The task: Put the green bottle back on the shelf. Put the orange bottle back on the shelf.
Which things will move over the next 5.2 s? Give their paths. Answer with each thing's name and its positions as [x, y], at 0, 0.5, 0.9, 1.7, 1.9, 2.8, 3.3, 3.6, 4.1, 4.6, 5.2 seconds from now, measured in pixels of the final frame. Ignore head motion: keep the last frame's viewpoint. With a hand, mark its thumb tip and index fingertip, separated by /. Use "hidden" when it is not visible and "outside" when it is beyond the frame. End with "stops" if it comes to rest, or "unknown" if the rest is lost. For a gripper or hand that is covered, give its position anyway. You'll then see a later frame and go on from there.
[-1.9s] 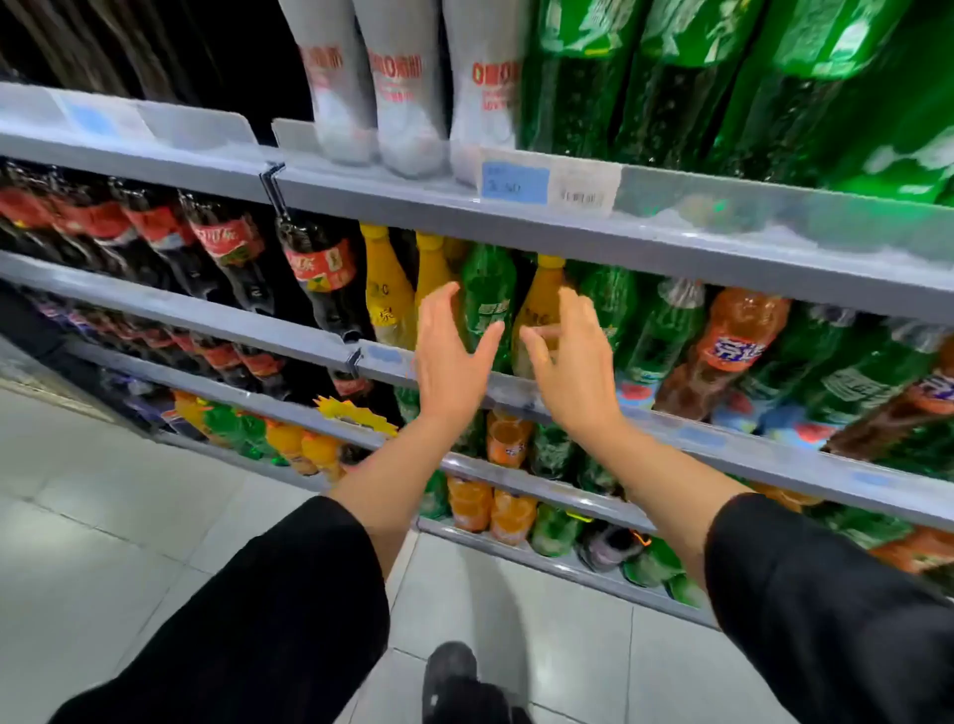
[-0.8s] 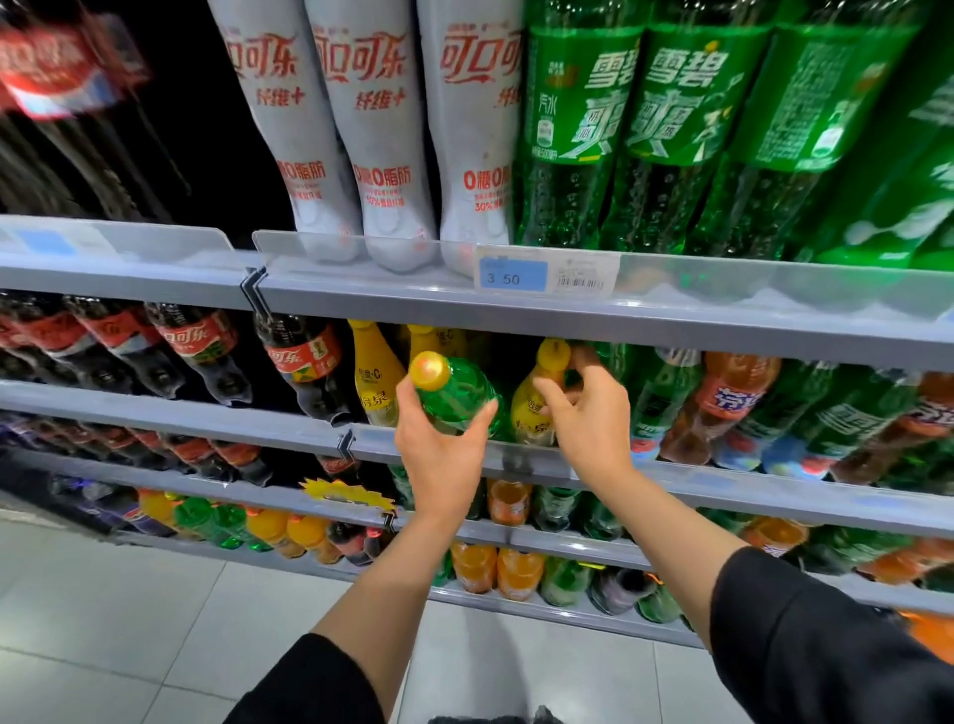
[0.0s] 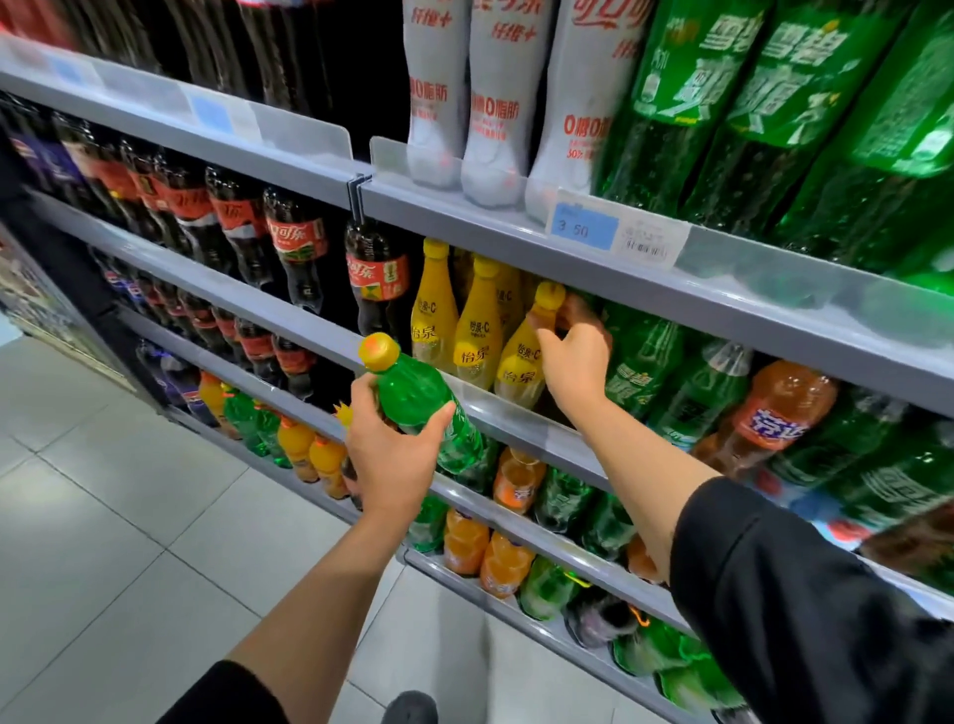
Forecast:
green Sprite bottle with yellow cap: [422, 403] [449, 401] [510, 389] [580, 349] [566, 346] [589, 355] stops
green and blue bottle with black cap: [701, 400] [701, 400] [701, 400] [701, 400] [701, 400] [701, 400] [701, 400] [701, 400] [701, 400] [699, 398] [725, 420]
left hand: [451, 402]/[400, 376] [481, 408]/[434, 374] [545, 397]/[496, 356] [618, 366]/[570, 307] [600, 362]/[558, 304] [606, 364]/[559, 352] [595, 391]/[548, 356] [598, 398]/[546, 370] [590, 398]/[551, 386] [652, 419]/[631, 384] [726, 468]/[697, 383]
right hand: [533, 315]/[546, 323] [539, 341]/[547, 332] [597, 415]/[595, 400] [599, 474]/[610, 433] [599, 475]/[607, 436] [597, 482]/[603, 445] [601, 483]/[603, 446] [601, 485]/[603, 446] [599, 484]/[599, 450] [710, 359]/[727, 383] [765, 394]/[773, 391]

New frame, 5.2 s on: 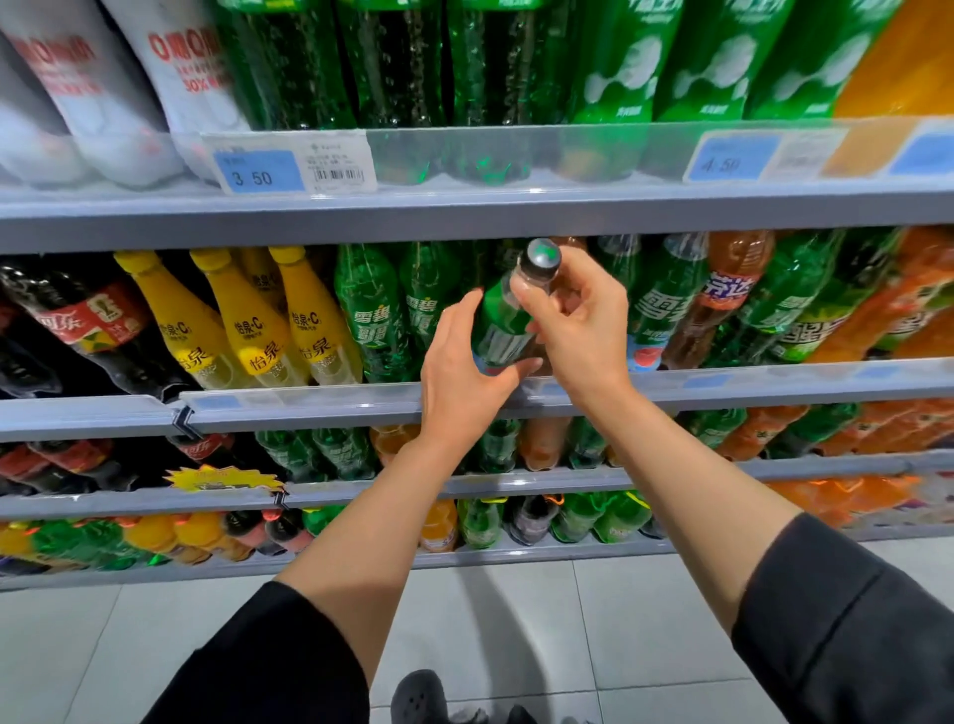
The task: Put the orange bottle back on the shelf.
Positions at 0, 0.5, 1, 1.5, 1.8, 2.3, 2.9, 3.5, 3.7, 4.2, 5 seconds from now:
green and blue bottle with black cap: [510, 313] [571, 342] [594, 397] [489, 382] [475, 391] [475, 356] [546, 299] [549, 303] [556, 302] [558, 304] [588, 295]
orange Fanta bottle with blue cap: [566, 299] [566, 299] [566, 299] [566, 299] [551, 305] [589, 335] [701, 354] [680, 372] [675, 372] [668, 391] [627, 408]
left hand: [529, 356]/[477, 290] [607, 385]/[562, 308] [613, 444]/[582, 364] [521, 416]/[462, 355] [504, 430]/[448, 367] [507, 405]/[465, 349] [560, 350]/[524, 293] [560, 339]/[511, 321] [568, 339]/[521, 301] [564, 339]/[517, 308] [649, 452]/[614, 380]
right hand: [519, 276]/[527, 270] [607, 255]/[602, 263] [615, 305]/[616, 314] [576, 275]/[592, 269] [550, 273]/[583, 291] [569, 330]/[617, 297] [692, 343]/[740, 316] [663, 365]/[712, 326] [664, 361]/[709, 333] [657, 374]/[698, 344] [641, 360]/[653, 344]

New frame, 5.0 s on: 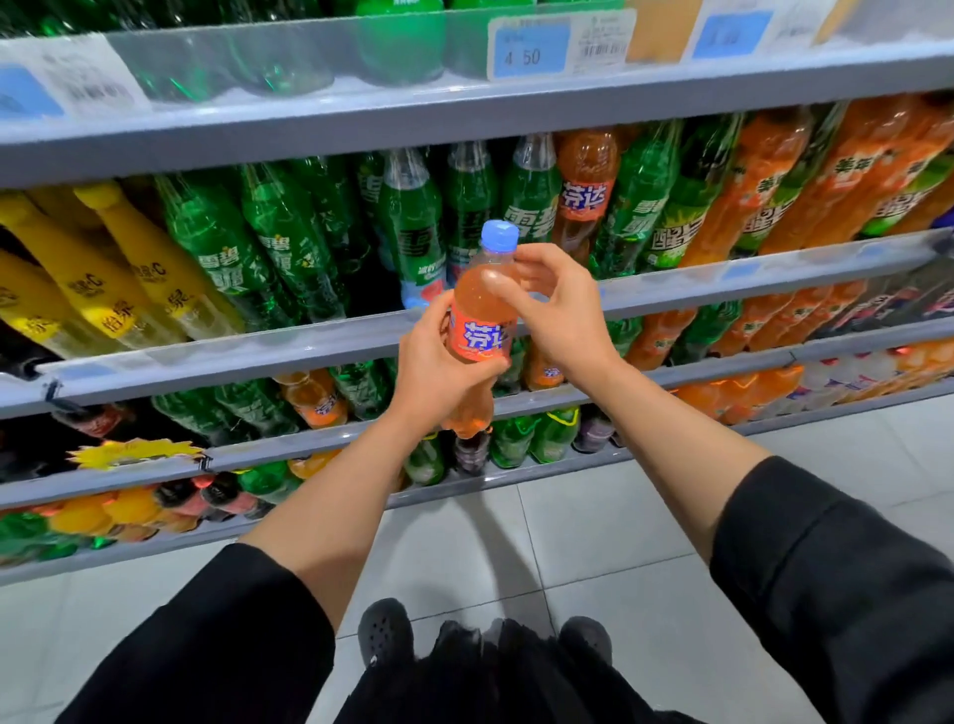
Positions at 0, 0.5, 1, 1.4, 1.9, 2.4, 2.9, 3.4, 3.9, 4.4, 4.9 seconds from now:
orange Fanta bottle with blue cap: [481, 324] [442, 312] [448, 303] [430, 315] [337, 347] [264, 352] [278, 345] [386, 327] [389, 319] [399, 315] [429, 314]
green and blue bottle with yellow cap: [529, 202] [529, 202] [524, 211] [531, 231] [425, 239] [332, 231] [346, 232] [528, 218] [539, 214] [519, 220] [532, 201]
left hand: [509, 364]/[475, 300] [475, 341]/[434, 292] [482, 332]/[439, 283] [463, 343]/[417, 296] [378, 368]/[323, 329] [306, 371]/[244, 333] [319, 367]/[263, 323] [420, 356]/[369, 298] [427, 345]/[374, 297] [434, 342]/[388, 292] [463, 343]/[416, 290]
right hand: [484, 275]/[505, 259] [522, 200]/[552, 188] [510, 182]/[553, 188] [513, 223]/[559, 204] [417, 222]/[464, 191] [319, 208]/[370, 177] [333, 209]/[382, 181] [511, 185]/[563, 165] [521, 195]/[564, 171] [519, 187]/[548, 200] [527, 198]/[545, 195]

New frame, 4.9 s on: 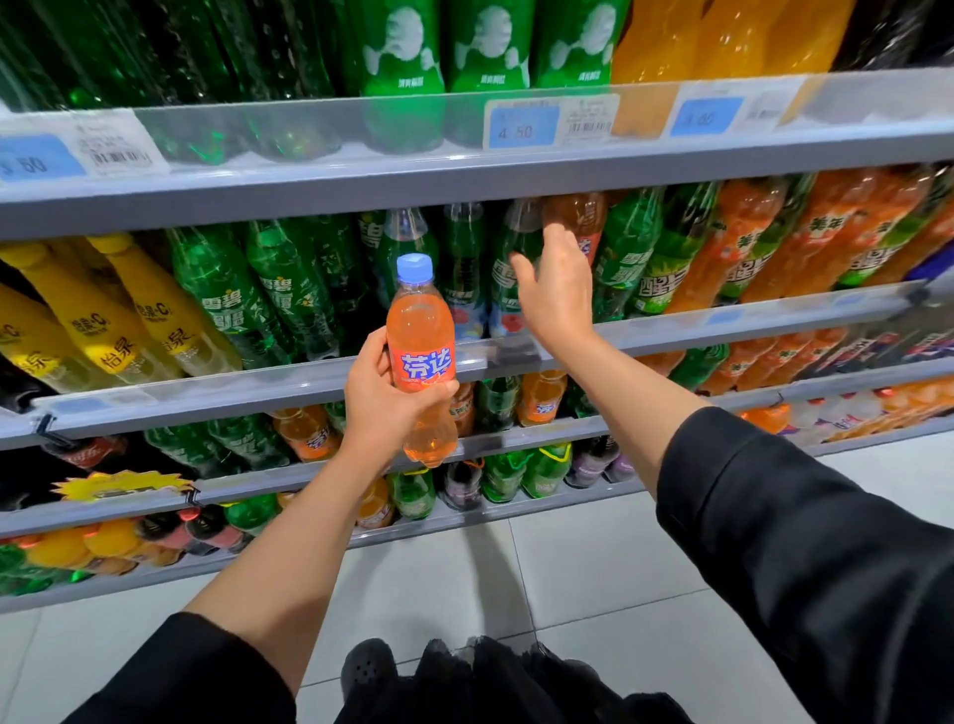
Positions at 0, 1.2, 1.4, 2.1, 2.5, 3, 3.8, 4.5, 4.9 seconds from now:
orange Fanta bottle with blue cap: [423, 358] [550, 344] [546, 326] [608, 294] [652, 240] [621, 255] [637, 246] stops
green Sprite bottle with yellow cap: [626, 254] [626, 254] [628, 255] [737, 242] [784, 270] [777, 273] [762, 270] [643, 345] [619, 361]
left hand: [456, 387]/[411, 334] [581, 368]/[532, 324] [574, 349]/[530, 307] [642, 316]/[593, 282] [678, 275]/[635, 227] [640, 284]/[603, 271] [647, 273]/[609, 276] [689, 373]/[641, 345] [663, 373]/[609, 348]
right hand: [519, 251]/[537, 248] [655, 250]/[672, 227] [623, 234]/[662, 245] [737, 241]/[770, 208] [784, 278]/[816, 240] [778, 275]/[804, 240] [765, 266]/[784, 236] [709, 289]/[704, 271] [727, 274]/[719, 256]

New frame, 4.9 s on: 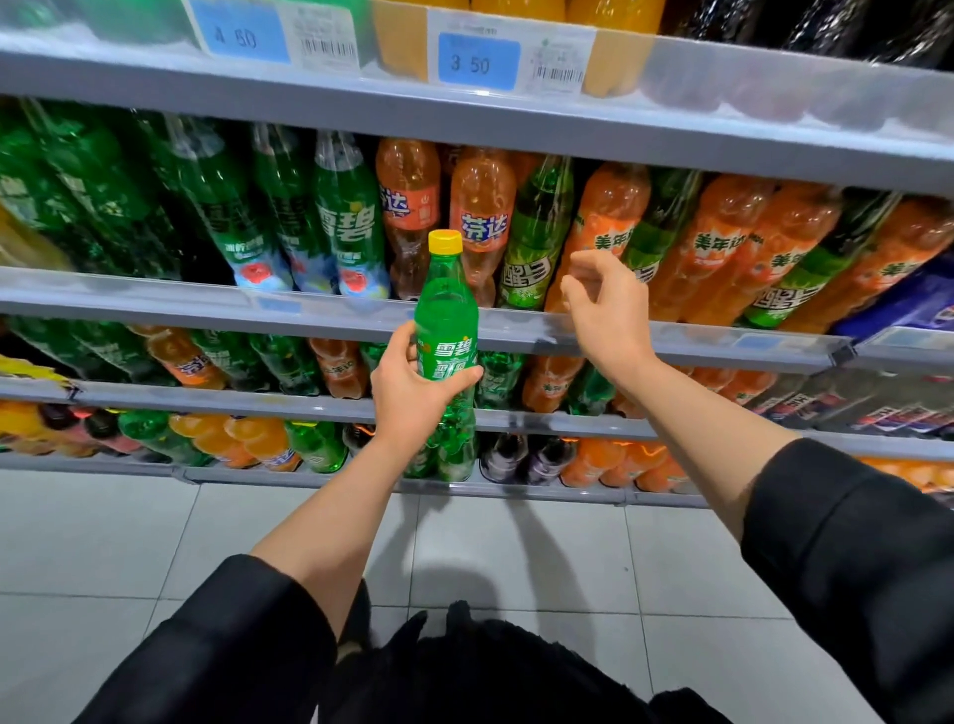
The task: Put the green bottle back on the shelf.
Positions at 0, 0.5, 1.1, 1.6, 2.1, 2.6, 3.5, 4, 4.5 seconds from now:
green Sprite bottle with yellow cap: [447, 348] [443, 327] [425, 323] [266, 355] outside [97, 182] [158, 195] [159, 204] [159, 204]
lime green 7-Up bottle with white cap: [537, 236] [531, 238] [541, 253] [362, 290] [56, 236] [136, 231] [229, 245] [272, 307] [364, 356]
left hand: [479, 371]/[435, 331] [475, 354]/[432, 314] [458, 358]/[418, 318] [315, 383]/[252, 347] [55, 306]/outside [129, 227]/[94, 183] [178, 225]/[145, 228] [284, 316]/[270, 288] [403, 407]/[378, 335]
right hand: [570, 275]/[574, 254] [540, 192]/[551, 202] [536, 223]/[556, 209] [357, 213]/[386, 205] [45, 168]/[90, 160] [151, 161]/[201, 169] [255, 189]/[285, 186] [289, 243]/[315, 237] [361, 269]/[387, 275]

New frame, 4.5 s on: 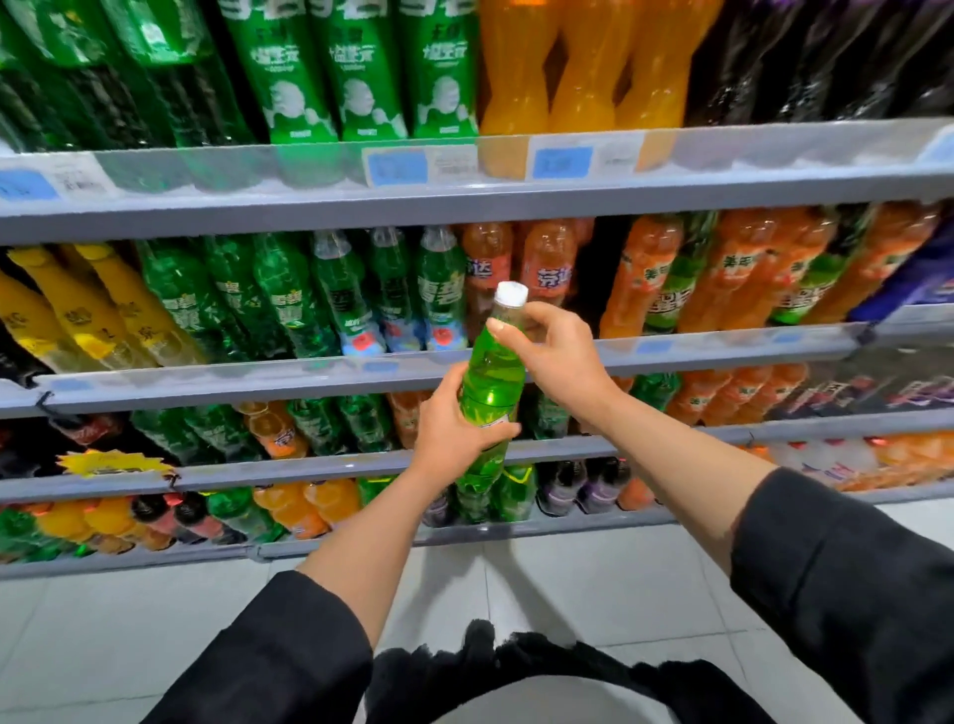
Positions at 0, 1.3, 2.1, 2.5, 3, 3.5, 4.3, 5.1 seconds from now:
orange Fanta bottle with blue cap: [547, 269] [547, 269] [556, 278] [577, 278] stops
lime green 7-Up bottle with white cap: [490, 388] [491, 382] [465, 364] [453, 356] [423, 357] [413, 359] [407, 358] [355, 377]
orange Fanta bottle: [486, 269] [486, 269] [486, 269] [486, 269] [487, 278] [497, 283] [517, 281] [520, 281]
left hand: [521, 427]/[488, 373] [530, 405]/[487, 377] [497, 394]/[461, 358] [490, 383]/[448, 351] [455, 389]/[419, 349] [445, 391]/[410, 353] [440, 389]/[402, 356] [391, 404]/[356, 375]
right hand: [490, 319]/[500, 322] [559, 312]/[561, 298] [541, 307]/[564, 314] [566, 307]/[588, 311] [482, 314]/[502, 324] [488, 317]/[511, 325] [503, 332]/[530, 322] [446, 338]/[478, 319]

